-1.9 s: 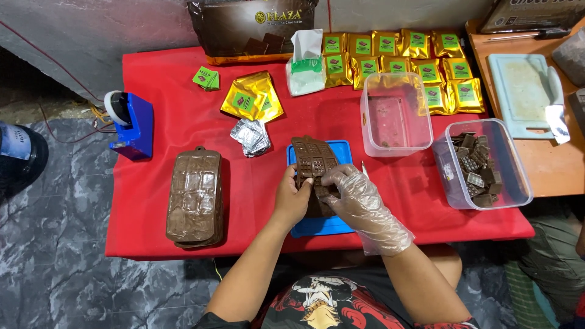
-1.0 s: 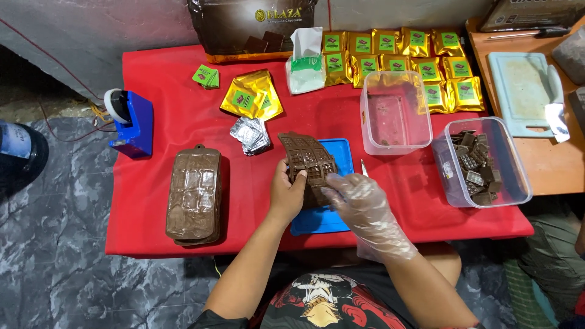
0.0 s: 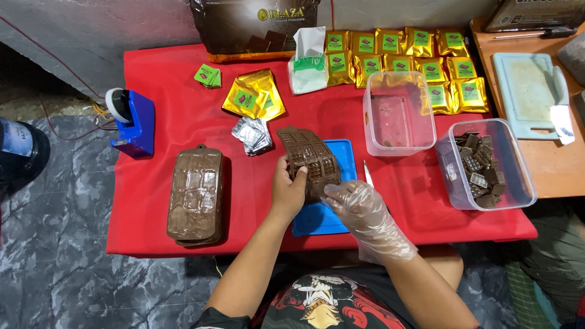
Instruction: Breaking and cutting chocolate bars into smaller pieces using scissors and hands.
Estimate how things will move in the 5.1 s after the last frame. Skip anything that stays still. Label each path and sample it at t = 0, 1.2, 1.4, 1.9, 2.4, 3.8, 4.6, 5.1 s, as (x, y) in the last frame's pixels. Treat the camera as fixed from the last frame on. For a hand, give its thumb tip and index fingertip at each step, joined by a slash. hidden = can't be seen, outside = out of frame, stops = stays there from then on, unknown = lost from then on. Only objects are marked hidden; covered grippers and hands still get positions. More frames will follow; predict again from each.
left hand: (307, 169)/(296, 150) (309, 166)/(304, 149) (309, 164)/(302, 149) (314, 174)/(297, 148) (319, 175)/(296, 148) (313, 175)/(292, 146) stops
right hand: (329, 195)/(328, 196) (338, 173)/(337, 189) (340, 177)/(341, 190) (332, 179)/(336, 167) (338, 178)/(338, 176) (336, 164)/(336, 174) (337, 170)/(349, 168) (319, 183)/(332, 165)

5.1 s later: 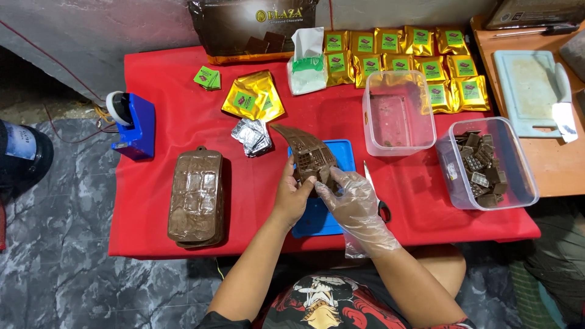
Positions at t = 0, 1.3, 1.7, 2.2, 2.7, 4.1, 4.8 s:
brown silicone chocolate mold: (310, 158) (317, 166) (315, 170) (313, 163) (311, 163) (317, 171) (367, 205)
left hand: (315, 179)/(299, 151) (314, 178)/(295, 154) (309, 188)/(302, 170) (309, 189)/(300, 171) (309, 191)/(302, 175) (299, 184)/(302, 166) (309, 221)/(323, 198)
right hand: (320, 184)/(333, 167) (346, 178)/(360, 173) (343, 177)/(351, 175) (310, 196)/(313, 183) (314, 193)/(317, 180) (340, 151)/(324, 161) (381, 189)/(382, 176)

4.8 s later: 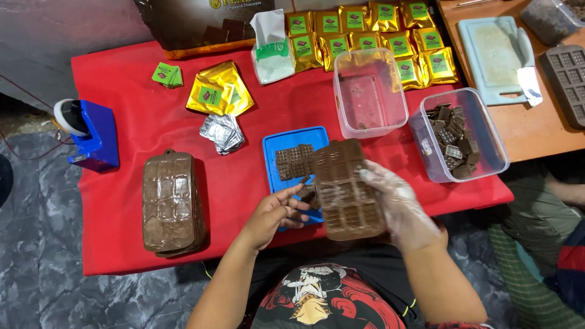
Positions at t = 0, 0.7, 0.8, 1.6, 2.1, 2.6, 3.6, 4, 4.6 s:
brown silicone chocolate mold: (346, 189) (388, 180) stops
black-handled scissors: (352, 179) (352, 179) (352, 179) (351, 177) (350, 176) (338, 175) (339, 193) (344, 169) (335, 174)
left hand: (289, 213)/(302, 188) (281, 176)/(291, 173) (289, 176)/(298, 172) (298, 177)/(300, 181) (291, 188)/(296, 178) (290, 202)/(288, 190) (271, 211)/(279, 188) (274, 208)/(277, 189) (285, 185)/(281, 168)
right hand: (357, 172)/(358, 159) (403, 168)/(407, 154) (401, 168)/(408, 154) (353, 196)/(358, 198) (354, 195)/(357, 191) (351, 191)/(354, 190) (343, 205)/(339, 205) (329, 191)/(336, 187) (326, 190)/(334, 187)

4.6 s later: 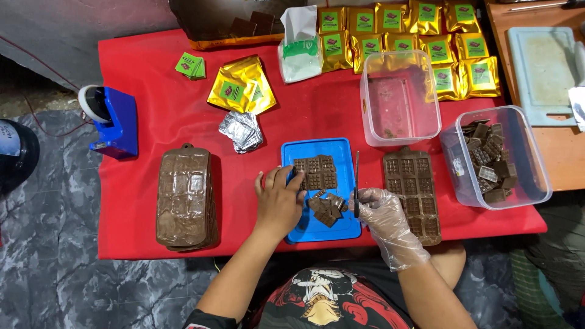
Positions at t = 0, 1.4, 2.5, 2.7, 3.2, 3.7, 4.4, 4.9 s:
black-handled scissors: (356, 187) (357, 188) (337, 223) stops
small chocolate piece: hidden (302, 195) (316, 192) stops
left hand: (303, 192)/(300, 174) (305, 201)/(301, 190) (315, 192)/(317, 174) stops
right hand: (345, 202)/(354, 200) (346, 204)/(355, 201) (338, 239)/(337, 244) (336, 239)/(337, 245) (334, 241)/(336, 244) (331, 241)/(336, 244) (333, 242)/(339, 243) (343, 239)/(344, 239)

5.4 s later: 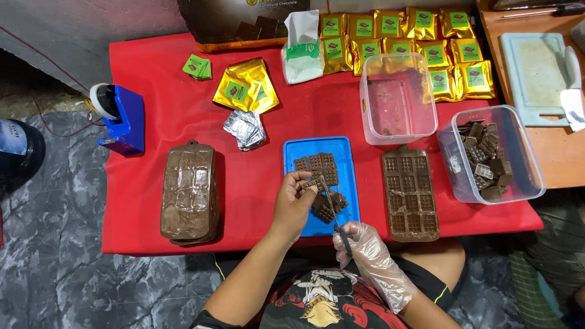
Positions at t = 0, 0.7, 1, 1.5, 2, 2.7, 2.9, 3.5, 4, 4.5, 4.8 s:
left hand: (314, 187)/(311, 176) (315, 189)/(313, 181) (315, 188)/(313, 181) (317, 188)/(316, 179) (316, 187)/(316, 180) (316, 188)/(307, 163) (315, 189)/(306, 184) (316, 188)/(317, 177) stops

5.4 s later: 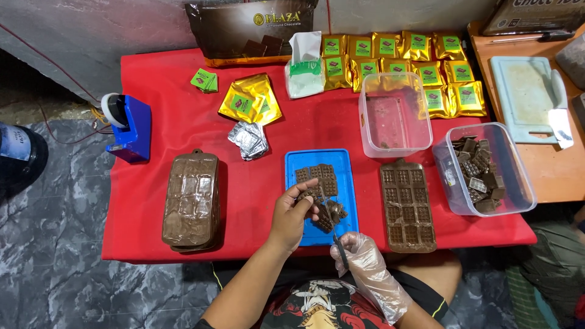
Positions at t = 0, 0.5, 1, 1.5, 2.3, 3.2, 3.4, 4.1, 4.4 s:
black-handled scissors: (333, 228) (331, 230) (331, 230) (333, 230) (345, 205) (338, 213) (335, 216) (330, 217) (330, 217)
left hand: (311, 197)/(316, 180) (313, 201)/(315, 183) (315, 201)/(315, 184) (314, 201)/(312, 185) (312, 201)/(309, 190) (312, 195)/(308, 179) (313, 195)/(307, 179) (313, 193)/(304, 184) (313, 193)/(303, 183)
right hand: (331, 247)/(338, 250) (328, 250)/(336, 253) (326, 249)/(338, 252) (331, 250)/(338, 251) (343, 224)/(350, 223) (334, 230)/(341, 229) (329, 231)/(336, 231) (329, 235)/(339, 236) (328, 233)/(342, 239)

